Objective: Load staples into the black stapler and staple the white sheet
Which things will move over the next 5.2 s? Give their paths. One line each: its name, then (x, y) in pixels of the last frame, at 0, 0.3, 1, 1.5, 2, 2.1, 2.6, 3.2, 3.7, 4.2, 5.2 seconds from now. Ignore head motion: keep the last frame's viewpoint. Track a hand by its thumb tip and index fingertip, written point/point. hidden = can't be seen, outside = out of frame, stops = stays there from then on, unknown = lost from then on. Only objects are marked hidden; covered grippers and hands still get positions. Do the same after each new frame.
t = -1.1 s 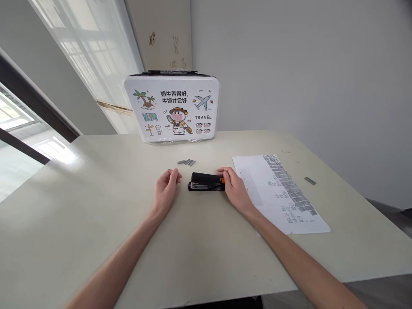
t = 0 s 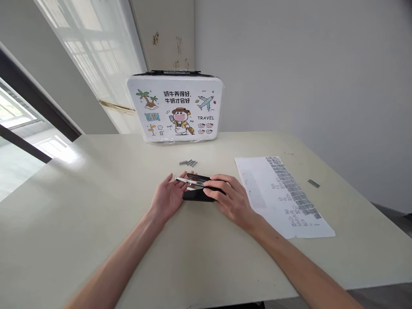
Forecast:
black stapler: (201, 187) (203, 184) (214, 176) (187, 168) stops
strip of staples: hidden (180, 182) (182, 185) (183, 187) (194, 191) (217, 190) (313, 183) (311, 186) stops
left hand: (175, 174)/(186, 172) (177, 174)/(181, 175) (193, 185)/(196, 175) (179, 173)/(190, 175) (186, 174)/(204, 180) (186, 173)/(204, 181) (196, 179)/(205, 183) (189, 181)/(184, 188) (190, 182)/(188, 185) (189, 184)/(185, 187) (193, 180)/(189, 186)
right hand: (215, 192)/(202, 195) (221, 189)/(206, 190) (216, 180)/(218, 174) (189, 172)/(191, 165) (196, 191)/(193, 191) (211, 189)/(207, 188) (311, 184)/(313, 183) (210, 189)/(212, 193) (210, 193)/(212, 198) (211, 194)/(212, 199) (270, 190)/(266, 172)

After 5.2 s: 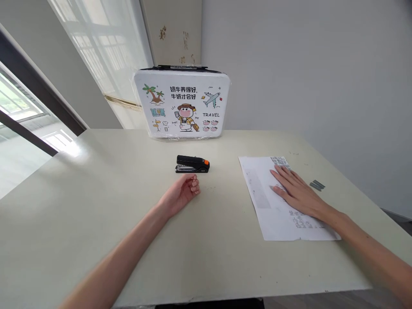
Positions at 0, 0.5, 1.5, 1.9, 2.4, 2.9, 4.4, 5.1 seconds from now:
black stapler: (192, 164) (192, 164) (216, 166) (249, 182) (253, 190) (255, 189) stops
white printed sheet: (285, 196) (231, 238) (190, 239) (181, 220) stops
strip of staples: hidden hidden (187, 158) (187, 158) (187, 158) (187, 158) (187, 157) (220, 173)
left hand: (197, 176)/(193, 181) (204, 185)/(200, 191) (199, 194)/(193, 190) (189, 181)/(185, 180) (207, 187)/(204, 186) (238, 194)/(234, 190) (188, 156)/(186, 159) (224, 170)/(223, 182)
right hand: (274, 189)/(270, 171) (223, 226)/(224, 195) (220, 169)/(220, 162) (253, 185)/(250, 178) (273, 178)/(259, 180) (271, 178)/(259, 179) (255, 192)/(253, 187) (255, 192)/(253, 187)

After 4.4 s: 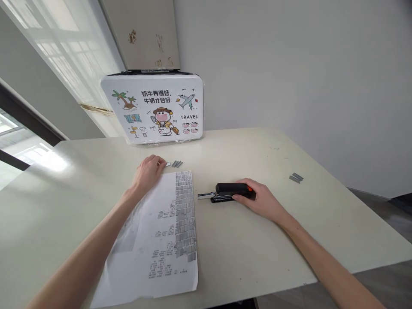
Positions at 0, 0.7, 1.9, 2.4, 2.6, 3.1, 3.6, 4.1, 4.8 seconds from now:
strip of staples: (167, 165) (197, 179) (196, 183) (201, 182) (202, 183) (197, 184) (204, 194) (205, 194) (207, 200)
left hand: (167, 163)/(166, 166) (199, 176)/(201, 188) (195, 177)/(205, 179) (202, 184)/(205, 177) (203, 184)/(207, 178) (203, 186)/(205, 185) (209, 196)/(212, 192) (211, 196)/(213, 192) (204, 204)/(205, 200)

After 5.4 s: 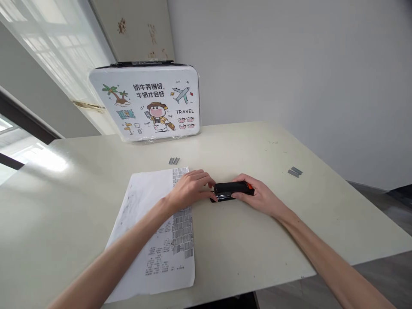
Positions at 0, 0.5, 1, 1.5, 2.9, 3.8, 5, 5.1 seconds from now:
black stapler: (232, 191) (232, 191) (230, 205) (238, 213) (230, 230) (230, 232) (248, 226) (245, 227)
white printed sheet: (155, 230) (155, 230) (152, 251) (174, 229) (191, 214) (190, 216) stops
left hand: (221, 197)/(214, 188) (186, 211)/(189, 203) outside/(181, 274) (175, 275)/(216, 251) (208, 260)/(234, 246) (207, 261)/(233, 246) (213, 262)/(235, 248) (212, 262)/(233, 249)
right hand: (232, 193)/(234, 189) (231, 194)/(232, 188) (231, 207)/(230, 201) (238, 217)/(237, 209) (214, 214)/(210, 197) (212, 216)/(210, 200) (210, 216)/(205, 196) (212, 212)/(207, 193)

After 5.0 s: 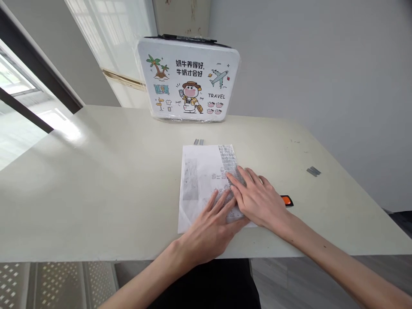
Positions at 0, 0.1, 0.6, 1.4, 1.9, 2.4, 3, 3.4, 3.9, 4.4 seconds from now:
black stapler: (267, 202) (266, 202) (282, 206) (300, 192) (237, 161) (215, 159) (214, 159) (214, 159) (211, 157) (216, 148)
white printed sheet: (213, 187) (212, 187) (210, 186) (276, 171) (281, 172) stops
left hand: (232, 225)/(254, 217) (231, 225)/(252, 217) (215, 228)/(231, 208) (275, 202)/(275, 184) (196, 147)/(200, 153) (181, 140)/(186, 147) (175, 140)/(181, 145) (181, 138)/(186, 143) (182, 148)/(192, 147) (186, 147)/(187, 140)
right hand: (232, 189)/(226, 173) (237, 185)/(231, 170) (285, 212)/(279, 201) (306, 196)/(304, 187) (237, 163)/(234, 156) (230, 146)/(221, 149) (233, 145)/(224, 151) (216, 161)/(214, 157) (215, 164)/(201, 164) (226, 154)/(214, 145)

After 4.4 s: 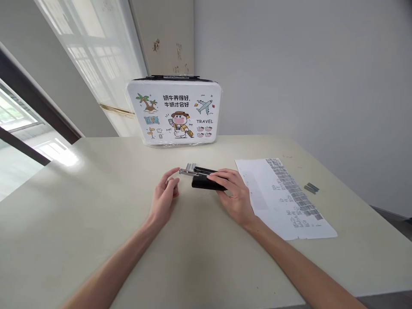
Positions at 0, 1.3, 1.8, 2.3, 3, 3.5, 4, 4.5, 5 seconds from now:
black stapler: (209, 179) (189, 173) (185, 173) stops
strip of staples: hidden (174, 192) (185, 198) (269, 183) (296, 189) (317, 194) stops
left hand: (178, 179)/(179, 170) (180, 179)/(183, 182) (181, 179)/(197, 182) (188, 180)/(203, 187) (195, 185)/(197, 192) (200, 200)/(183, 202) (194, 195)/(172, 197) (192, 191)/(171, 196) (184, 195)/(164, 198)
right hand: (219, 184)/(206, 177) (188, 176)/(186, 166) (183, 207)/(185, 192) (268, 186)/(270, 181) (289, 185)/(288, 181) (205, 201)/(204, 205) (204, 202)/(202, 205) (203, 201)/(201, 206) (208, 206)/(205, 210)

